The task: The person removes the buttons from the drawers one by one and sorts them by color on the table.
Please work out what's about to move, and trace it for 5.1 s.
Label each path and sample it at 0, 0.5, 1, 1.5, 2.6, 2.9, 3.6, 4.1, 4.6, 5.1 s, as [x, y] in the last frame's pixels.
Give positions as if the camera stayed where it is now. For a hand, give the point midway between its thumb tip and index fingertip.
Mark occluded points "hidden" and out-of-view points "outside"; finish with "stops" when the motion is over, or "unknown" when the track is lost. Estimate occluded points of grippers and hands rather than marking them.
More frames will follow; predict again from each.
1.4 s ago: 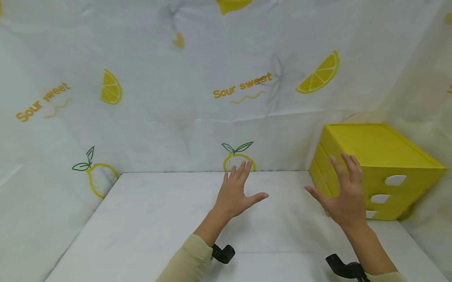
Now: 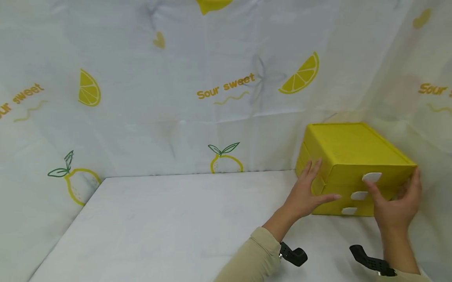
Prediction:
yellow three-drawer cabinet: [352, 168] [350, 170] [343, 172] [326, 171] [281, 172] [263, 173] [225, 172] [219, 172] [215, 171] [215, 171]
yellow drawer with white handle: [370, 175] [362, 177] [353, 179] [335, 178] [285, 180] [266, 182] [226, 182] [221, 181] [216, 180] [217, 180]
left hand: [335, 178] [329, 164] [320, 165] [303, 165] [256, 169] [237, 171] [200, 172] [194, 171] stops
right hand: [398, 175] [389, 175] [377, 180] [358, 178] [309, 179] [291, 182] [252, 179] [245, 177] [244, 176] [257, 166]

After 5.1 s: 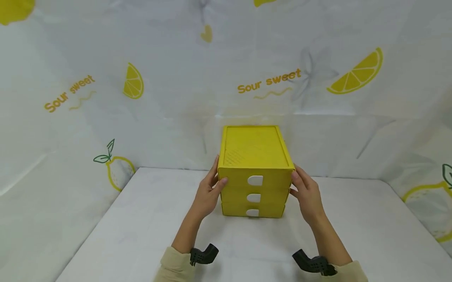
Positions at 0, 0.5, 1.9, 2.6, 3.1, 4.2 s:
yellow drawer with white handle: [256, 179] [256, 179] [256, 179] [256, 184] [257, 190] [259, 200]
pink button with white base: hidden hidden hidden [236, 173] [236, 181] [236, 197]
blue button with white base: hidden hidden hidden [271, 174] [272, 182] [275, 198]
left hand: [228, 167] [230, 171] [259, 180] [259, 189] [260, 199] [261, 222]
right hand: [297, 167] [298, 154] [294, 153] stops

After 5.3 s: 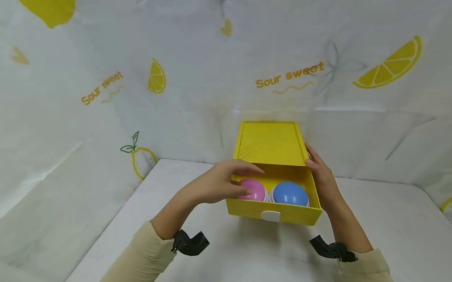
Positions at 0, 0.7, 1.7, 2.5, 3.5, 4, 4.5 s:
pink button with white base: [251, 192] [252, 191] [253, 189] [249, 176] [202, 154] [211, 161] [218, 167]
left hand: [262, 184] [265, 192] [261, 191] [262, 177] [205, 147] [213, 154] [223, 160]

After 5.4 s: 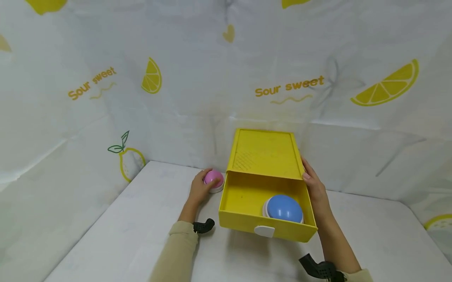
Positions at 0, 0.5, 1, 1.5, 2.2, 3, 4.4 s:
left hand: [219, 174] [219, 180] [221, 179] [219, 168] [270, 187] [296, 200] [297, 205]

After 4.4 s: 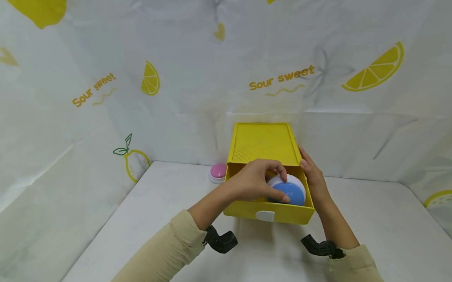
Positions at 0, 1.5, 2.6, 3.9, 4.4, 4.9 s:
blue button with white base: [287, 191] [189, 155] [205, 184] [209, 189] stops
left hand: [293, 190] [187, 148] [207, 177] [216, 187] [220, 187] [213, 175]

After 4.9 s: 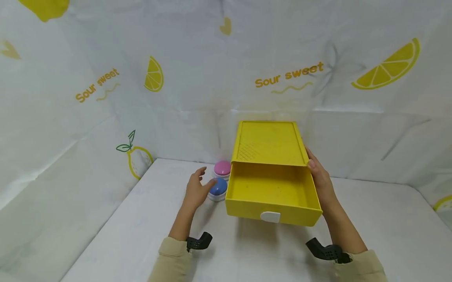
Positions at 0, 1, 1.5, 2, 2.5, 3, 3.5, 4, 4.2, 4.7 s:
yellow drawer with white handle: [272, 196] [272, 196] [272, 196] [272, 194] [271, 192] [271, 187] [271, 178] [271, 174] stops
left hand: [217, 173] [266, 222] [273, 221] [274, 215] [272, 210] [272, 197] [272, 181] [269, 177] [265, 185] [268, 193]
right hand: [313, 154] [313, 154] [313, 154] [313, 153] [313, 153] [313, 153] [314, 154] [301, 159] [299, 163] [297, 164]

